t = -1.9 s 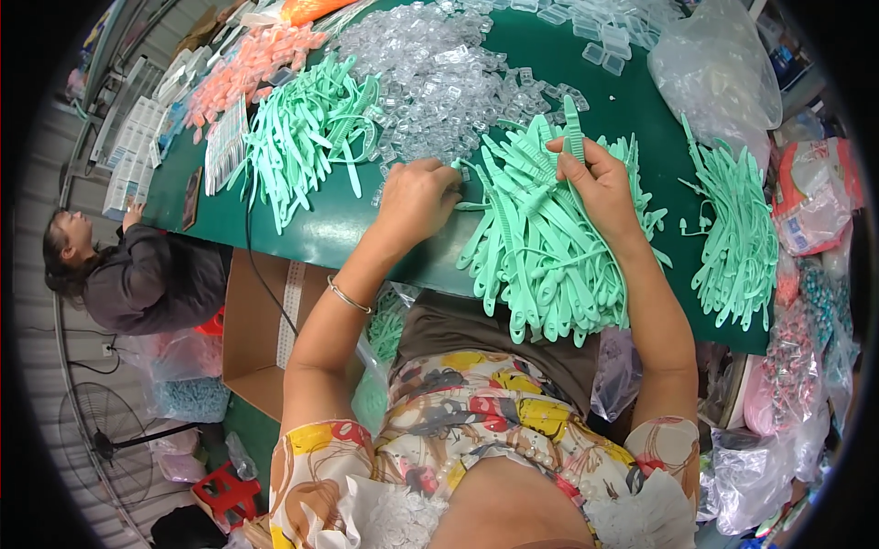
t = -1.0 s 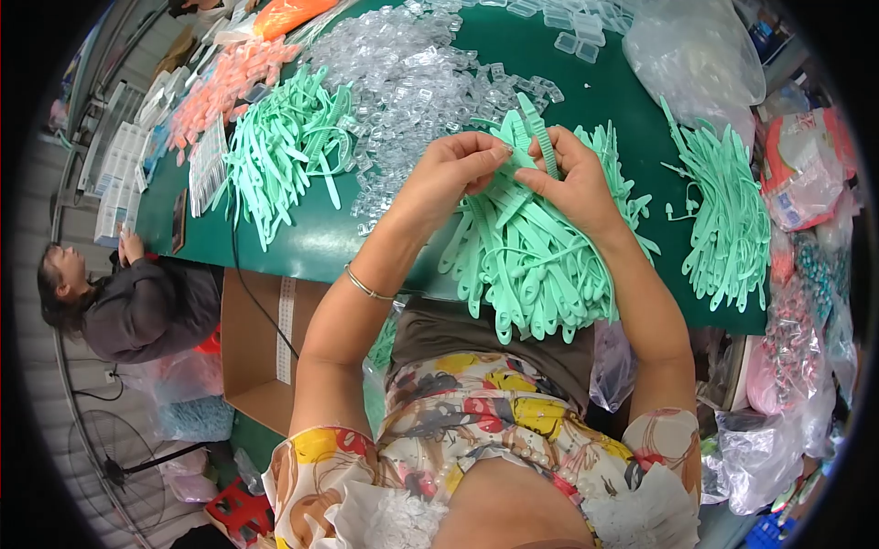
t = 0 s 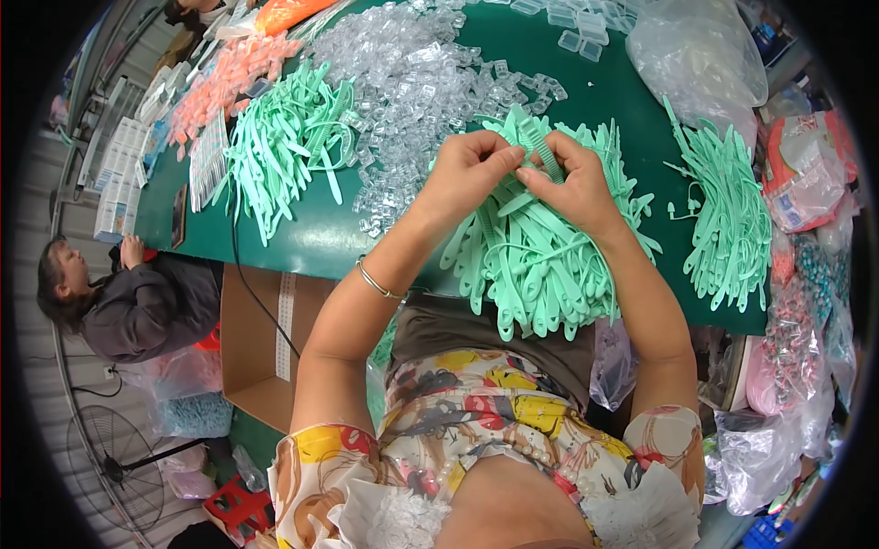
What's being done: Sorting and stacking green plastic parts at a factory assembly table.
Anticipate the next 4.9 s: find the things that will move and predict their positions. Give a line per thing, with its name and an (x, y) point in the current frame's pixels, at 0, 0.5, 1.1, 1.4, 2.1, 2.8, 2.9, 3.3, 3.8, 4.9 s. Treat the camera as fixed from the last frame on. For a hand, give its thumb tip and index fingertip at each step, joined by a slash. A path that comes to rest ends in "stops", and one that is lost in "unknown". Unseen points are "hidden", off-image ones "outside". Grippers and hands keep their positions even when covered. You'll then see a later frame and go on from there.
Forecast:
green ribbed plastic strap: (544, 155) (558, 137) (553, 130) (525, 162) (526, 165) (518, 163) (519, 158) (516, 162) (514, 173) hidden
small clear plastic buckle: (526, 158) (547, 134) (544, 127) (531, 159) (520, 165) (516, 160) (518, 155) (510, 160) (503, 170) hidden
large stack of green plastic straps: (540, 244) (540, 244) (540, 244) (540, 244) (540, 244) (540, 244) (540, 244) (540, 244) (540, 244) (575, 218)
left hand: (521, 151)/(514, 167) (460, 145)/(453, 143) (456, 170)/(456, 152) (483, 162)/(483, 140) (492, 165)/(491, 143) (499, 171)/(501, 147) (502, 166)/(510, 147) (494, 154)/(485, 164) (489, 159)/(487, 177) (554, 193)/(524, 144)
right hand: (521, 178)/(542, 166) (554, 130)/(535, 147) (553, 135)/(537, 128) (537, 160)/(533, 163) (530, 174)/(529, 174) (527, 174)/(526, 174) (529, 171)/(528, 171) (520, 173)/(519, 148) (514, 184)/(523, 171) (601, 175)/(611, 150)

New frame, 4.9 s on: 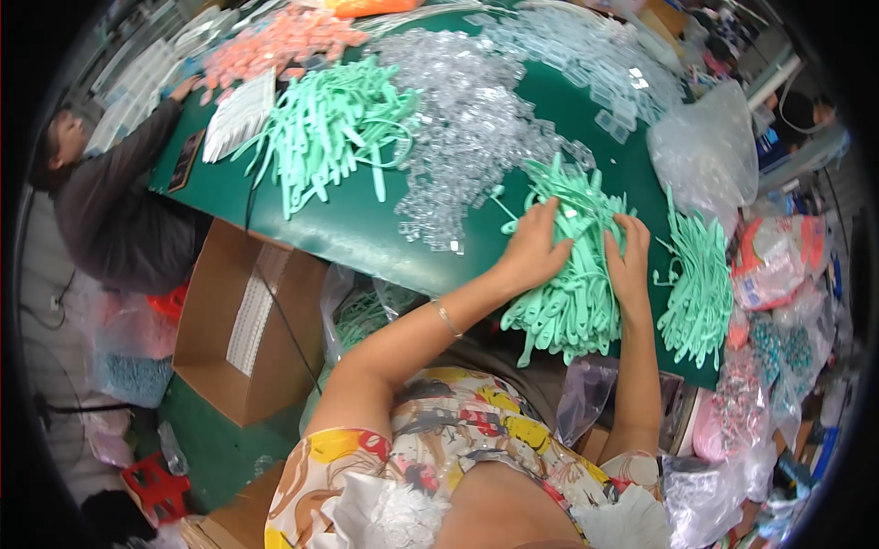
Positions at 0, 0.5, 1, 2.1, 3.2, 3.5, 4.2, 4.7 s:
left hand: (566, 243)/(551, 197) (533, 225)/(535, 193) (396, 186)/(398, 181) (406, 199)/(409, 197) (407, 201)/(409, 197) (301, 149)/(295, 133) (312, 143)/(310, 126) (315, 136)/(312, 120)
right hand: (604, 236)/(616, 218) (633, 218)/(639, 202) (412, 126)/(398, 120) (366, 94)/(316, 105) (348, 106)/(322, 125) (343, 118)/(326, 127) (352, 115)/(335, 123) (356, 109)/(339, 114)

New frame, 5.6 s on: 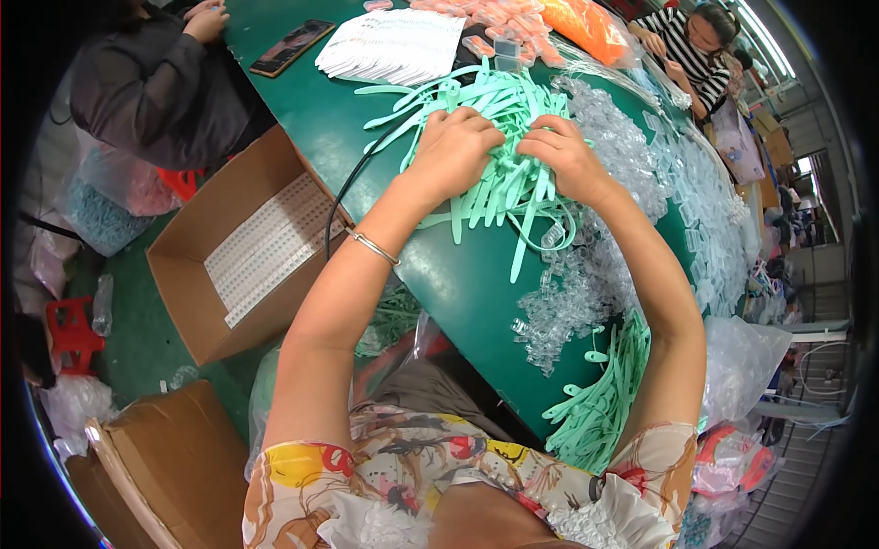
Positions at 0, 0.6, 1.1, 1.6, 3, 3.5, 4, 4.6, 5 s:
bundle of green plastic straps: (505, 135) (505, 135) (505, 135) (505, 135) (521, 136) (534, 124) (538, 117) (522, 115) (520, 115)
left hand: (485, 156)/(499, 142) (471, 147)/(481, 130) (474, 152)/(480, 132) (472, 151)/(479, 136) (479, 158)/(478, 147) (526, 143)/(515, 132) (533, 129)/(531, 129) (527, 175)/(535, 164) (540, 184)/(564, 178)
right hand: (545, 157)/(526, 147) (542, 160)/(508, 149) (541, 157)/(508, 148) (539, 161)/(507, 153) (543, 139)/(541, 112) (540, 133)/(536, 105) (532, 131)/(529, 104) (531, 124)/(530, 103) (526, 124)/(523, 101)

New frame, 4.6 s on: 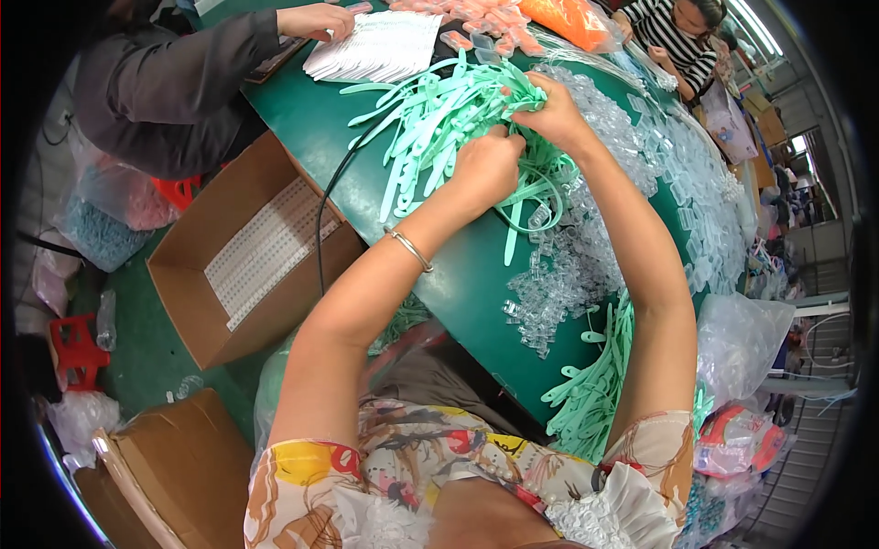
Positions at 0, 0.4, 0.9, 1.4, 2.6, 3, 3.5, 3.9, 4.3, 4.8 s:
bundle of green plastic straps: (494, 100) (491, 101) (501, 95) (514, 102) (541, 97) (537, 90) (535, 86) (551, 87) (565, 75) (567, 69)
left hand: (508, 161)/(516, 150) (522, 169)/(546, 162) (519, 142)/(525, 132) (506, 109)/(506, 100) (484, 137)/(471, 129) (493, 136)/(476, 107) (499, 123)/(474, 117) (497, 142)/(478, 136) stops
right hand: (508, 110)/(506, 91) (504, 111)/(499, 90) (513, 107)/(510, 89) (506, 126)/(498, 97) (536, 84)/(534, 67) (534, 77)/(530, 60) (530, 76)/(528, 58) (544, 70)/(541, 54) (558, 49)/(558, 34) (565, 39)/(563, 24)

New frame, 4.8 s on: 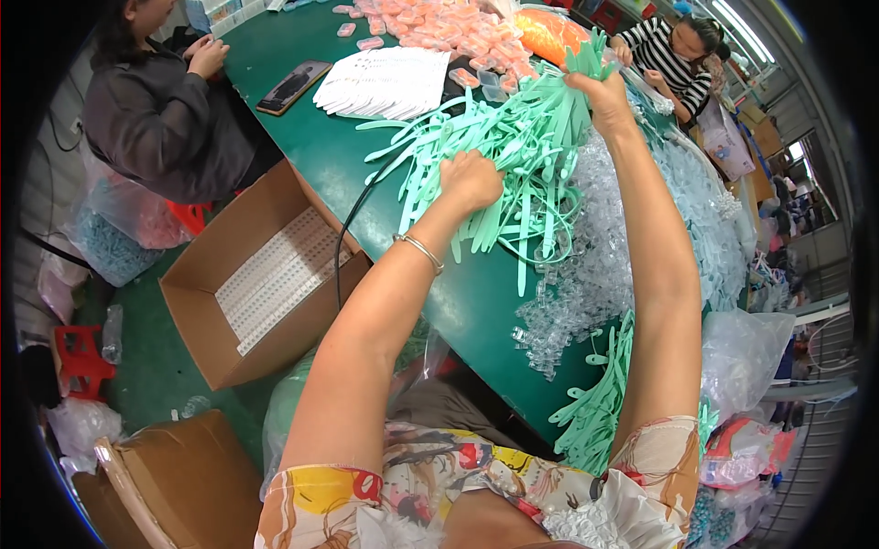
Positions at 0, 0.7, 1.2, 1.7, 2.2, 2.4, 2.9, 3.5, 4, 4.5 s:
bundle of green plastic straps: (569, 104) (553, 116) (526, 131) (508, 142) (498, 145) (493, 161) (488, 177) (523, 126) (575, 101) (606, 81)
left hand: (502, 175)/(486, 175) (508, 163)/(493, 155) (498, 177)/(499, 170) (501, 164)/(503, 168) (489, 178)/(501, 165) (486, 149)/(507, 150) (469, 104)/(507, 155) (454, 114)/(466, 125) (497, 192)/(484, 153) (488, 187)/(479, 167)
right hand: (566, 76)/(565, 60) (552, 90)/(551, 71) (535, 118)/(534, 90) (517, 145)/(514, 119) (512, 161)/(503, 130) (498, 175)/(491, 139) (500, 171)/(479, 159) (522, 123)/(520, 100) (587, 67)/(587, 54) (635, 28)/(638, 24)

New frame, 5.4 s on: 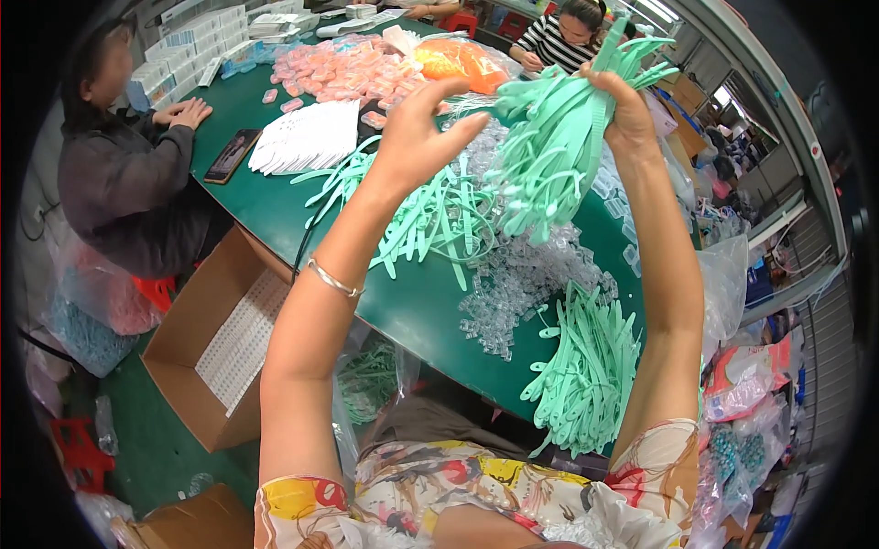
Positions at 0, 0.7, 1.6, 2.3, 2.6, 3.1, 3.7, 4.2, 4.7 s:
bundle of green plastic straps: (566, 126) (575, 179) (544, 227) (560, 245) (571, 258) (583, 256) (621, 266) (636, 291) (646, 294)
green ribbed plastic strap: hidden hidden hidden hidden hidden hidden (611, 236) (627, 265) (615, 268)
left hand: (485, 125)/(465, 85) (582, 198)/(563, 132) (558, 193)/(568, 197) (575, 219)/(590, 222) (592, 243)/(600, 237) (596, 265)/(596, 253) (616, 263)/(608, 236) (640, 253)/(631, 250) (622, 252)/(620, 247)
right hand: (594, 70)/(581, 62) (577, 124)/(572, 117) (601, 159)/(583, 152) (624, 221)/(563, 203) (602, 226)/(556, 190) (592, 236)/(570, 199) (625, 242)/(616, 216) (637, 269)/(635, 238) (651, 268)/(643, 247)

